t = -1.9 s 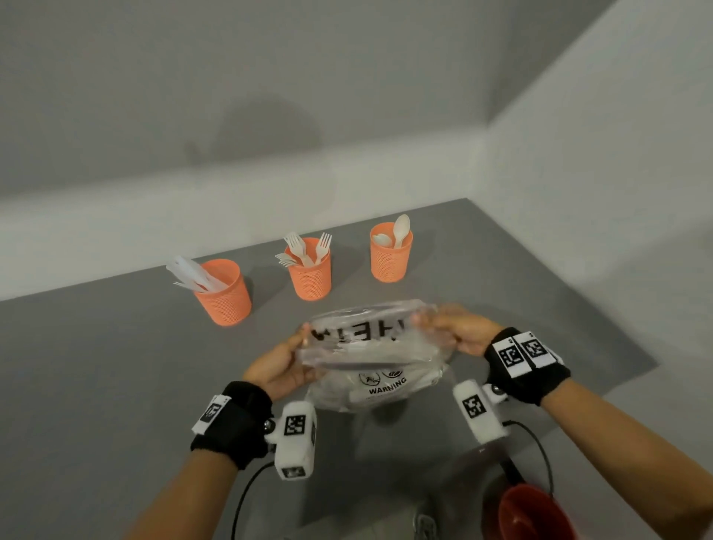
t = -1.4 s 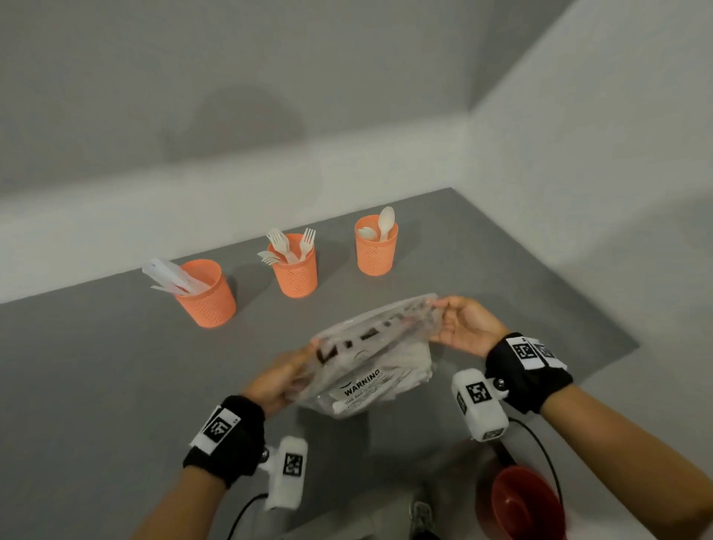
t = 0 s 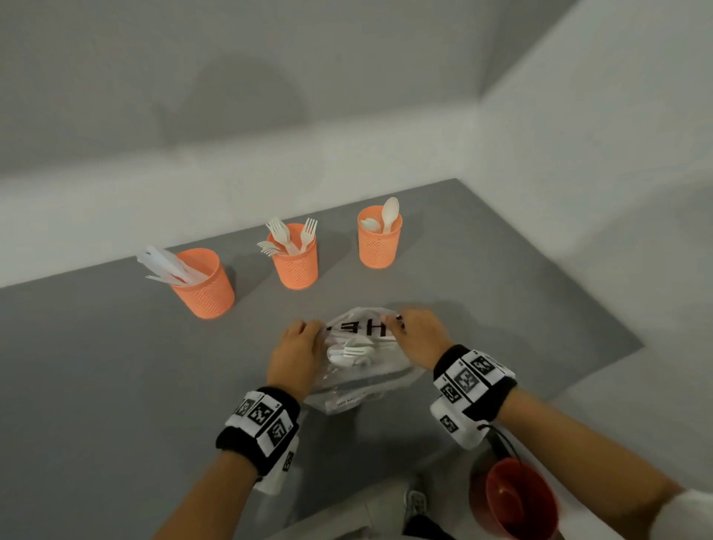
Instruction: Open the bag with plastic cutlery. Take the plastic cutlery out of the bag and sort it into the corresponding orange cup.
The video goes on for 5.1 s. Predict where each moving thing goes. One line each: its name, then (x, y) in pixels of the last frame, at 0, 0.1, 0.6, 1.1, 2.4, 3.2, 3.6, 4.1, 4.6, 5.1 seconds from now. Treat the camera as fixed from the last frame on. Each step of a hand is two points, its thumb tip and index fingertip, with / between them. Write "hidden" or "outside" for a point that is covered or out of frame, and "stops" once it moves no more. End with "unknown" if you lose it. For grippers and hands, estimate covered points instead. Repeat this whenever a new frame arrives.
clear plastic SHEIN bag: (361, 359) (360, 361) (362, 347) (355, 375) (367, 335) (390, 320) (463, 289) (463, 285) (478, 289) (477, 296)
bunch of white plastic cutlery: hidden hidden hidden hidden hidden hidden hidden (443, 284) (457, 289) (468, 270)
left hand: (321, 332)/(319, 334) (317, 319)/(314, 343) (312, 307)/(311, 326) (326, 427)/(332, 400) (315, 350)/(302, 345) (328, 326)/(331, 301) (402, 286)/(405, 258) (411, 279)/(408, 250) (425, 285)/(420, 255) (427, 285)/(417, 257)
right hand: (383, 315)/(405, 338) (385, 309)/(404, 334) (389, 294)/(390, 310) (411, 423)/(398, 374) (400, 339)/(391, 317) (435, 318)/(420, 289) (505, 308)/(499, 276) (459, 296)/(461, 289) (473, 304)/(464, 293) (457, 295)/(459, 280)

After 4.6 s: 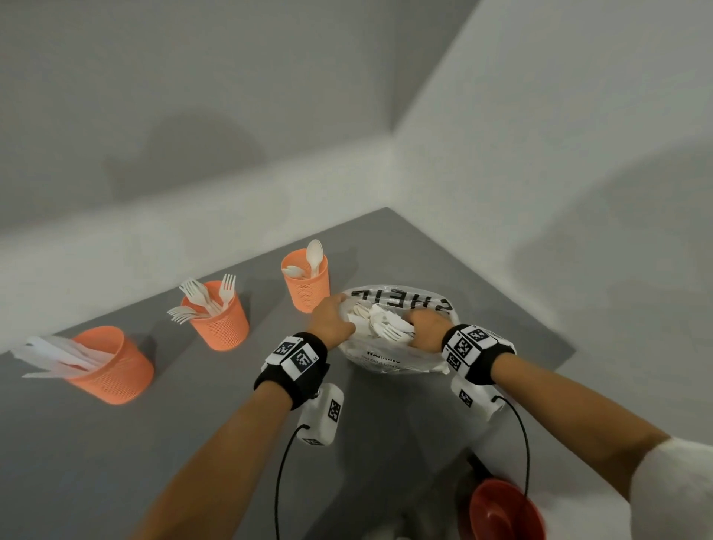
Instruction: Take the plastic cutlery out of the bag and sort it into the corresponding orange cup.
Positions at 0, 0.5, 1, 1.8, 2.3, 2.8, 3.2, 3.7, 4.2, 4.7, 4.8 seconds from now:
bunch of white plastic cutlery: (389, 325) (394, 305) (332, 286) (222, 341) (243, 330) (197, 343) (223, 362) (224, 354) (238, 343) (249, 336) (252, 333)
white plastic knives: hidden hidden hidden hidden hidden hidden hidden hidden (221, 367) (166, 379) (117, 376)
left hand: (351, 329)/(345, 296) (352, 328)/(342, 299) (279, 332)/(310, 342) (262, 385)/(250, 400) (253, 383)/(253, 400) (237, 333)/(235, 334) (236, 333)/(248, 344) (217, 340)/(213, 358) (206, 348)/(219, 339) (162, 352)/(168, 353) (124, 339)/(127, 359)
right hand: (406, 339)/(397, 328) (386, 334)/(389, 315) (305, 279)/(309, 283) (201, 358)/(203, 354) (215, 354)/(223, 355) (213, 380)/(218, 353) (207, 389)/(210, 399) (207, 371)/(215, 375) (213, 352)/(209, 360) (229, 346)/(230, 358) (233, 339)/(227, 355)

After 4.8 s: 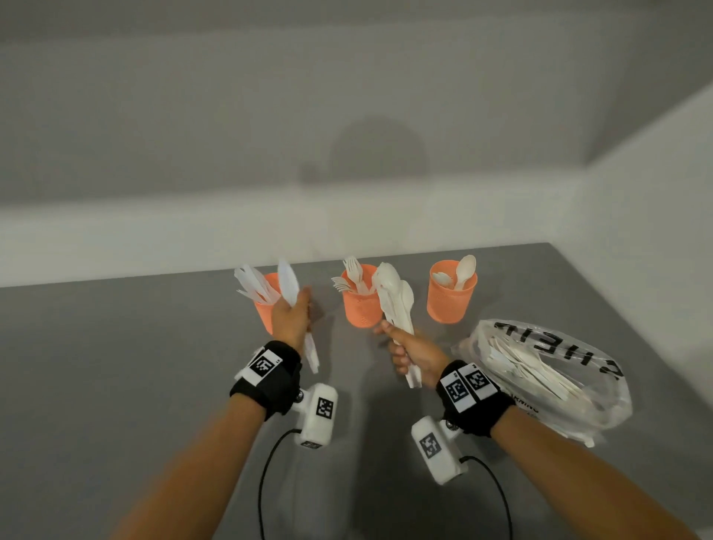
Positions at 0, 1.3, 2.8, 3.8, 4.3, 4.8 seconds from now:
bunch of white plastic cutlery: (400, 321) (383, 322) (400, 328) (408, 318) (411, 321) (421, 314)
few white plastic knives: hidden hidden (359, 290) (373, 319) (292, 291) (276, 249)
left hand: (308, 289)/(308, 304) (385, 299)/(390, 314) (382, 287)/(382, 295) (378, 303)/(382, 308) (301, 259)/(297, 286) (282, 229)/(281, 248)
right hand: (383, 319)/(375, 331) (366, 320)/(364, 335) (392, 314)/(380, 340) (401, 319)/(391, 328) (404, 312)/(392, 333) (423, 300)/(411, 329)

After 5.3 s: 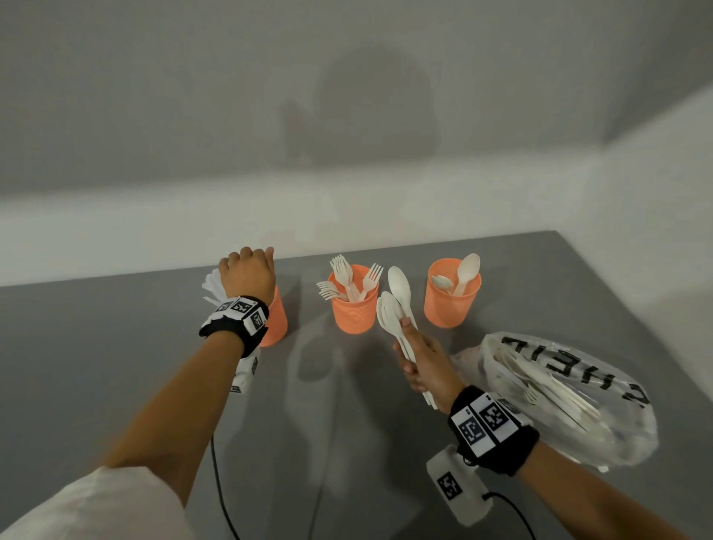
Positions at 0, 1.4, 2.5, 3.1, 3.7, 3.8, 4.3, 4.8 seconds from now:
bunch of white plastic cutlery: (403, 330) (391, 337) (396, 345) (420, 363) (487, 238) (491, 233) (471, 262) (471, 269)
bunch of white plastic forks: hidden hidden (356, 339) (362, 361) (324, 234) (336, 230) (348, 264) (352, 271)
left hand: (267, 250)/(256, 268) (362, 323)/(379, 333) (378, 325)/(380, 338) (384, 316)/(383, 342) (328, 196)/(336, 230) (339, 191)/(347, 224) (360, 251)/(348, 246) (367, 265)/(349, 255)
right hand: (403, 317)/(396, 350) (385, 336)/(366, 344) (391, 364)/(382, 367) (406, 351)/(397, 351) (496, 217)/(479, 225) (502, 211)/(487, 218) (462, 255)/(464, 242) (430, 259)/(456, 246)

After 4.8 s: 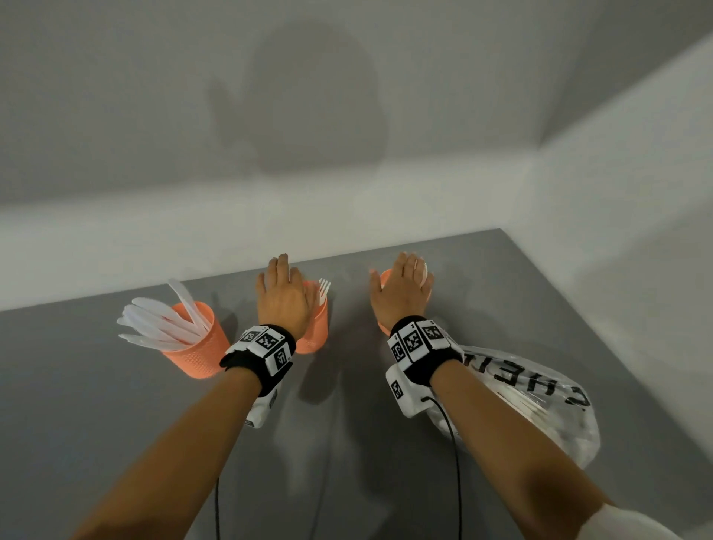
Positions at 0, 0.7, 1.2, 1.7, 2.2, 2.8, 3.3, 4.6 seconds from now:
clear plastic SHEIN bag: (526, 403) (526, 403) (503, 414) (515, 406) (521, 414) (533, 427) (535, 427) (555, 475)
bunch of white plastic forks: (297, 291) (306, 306) stops
large bunch of white plastic cutlery: hidden hidden (474, 399) (494, 380) (501, 382) (518, 393) (522, 383) (413, 329)
left hand: (312, 281)/(293, 271) (405, 334)/(411, 315) (458, 400)/(448, 372) (450, 369)/(453, 339) (457, 375)/(455, 345) (469, 380)/(464, 351) (471, 380)/(465, 350) (389, 367)/(414, 369)
right hand: (378, 270)/(404, 254) (463, 344)/(468, 365) (489, 427)/(503, 384) (500, 401)/(495, 372) (506, 409)/(505, 381) (523, 422)/(522, 397) (523, 414)/(526, 386) (380, 327)/(389, 323)

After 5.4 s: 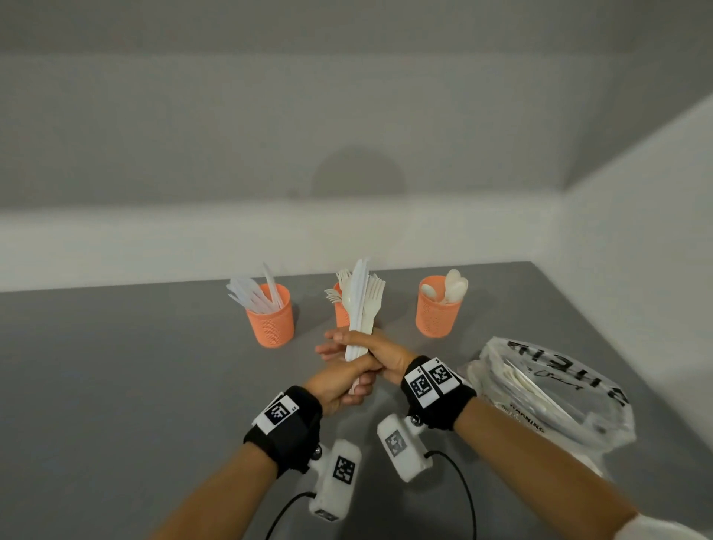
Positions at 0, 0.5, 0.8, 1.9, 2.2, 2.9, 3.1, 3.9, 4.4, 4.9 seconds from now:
large bunch of white plastic cutlery: (361, 317) (365, 338) (356, 346) (377, 347) (373, 346) (376, 349) (375, 348) (355, 336) (365, 334) (368, 334)
bunch of white plastic knives: hidden hidden hidden (312, 347) (329, 339) (326, 326) (308, 329) (298, 304) (292, 308) (310, 327)
left hand: (380, 359)/(378, 360) (343, 337)/(345, 341) (349, 332)/(347, 339) (313, 328)/(321, 328) (356, 332)/(352, 342) (325, 311)/(336, 320) (310, 303)/(320, 316) (322, 303)/(317, 320) (308, 299)/(314, 304) (314, 311)/(331, 329)
right hand: (333, 334)/(328, 336) (340, 347)/(341, 344) (328, 360)/(333, 354) (354, 350)/(352, 356) (354, 352)/(350, 352) (356, 349)/(347, 348) (356, 352)/(343, 346) (345, 350)/(334, 343) (348, 332)/(351, 350) (353, 332)/(347, 342)

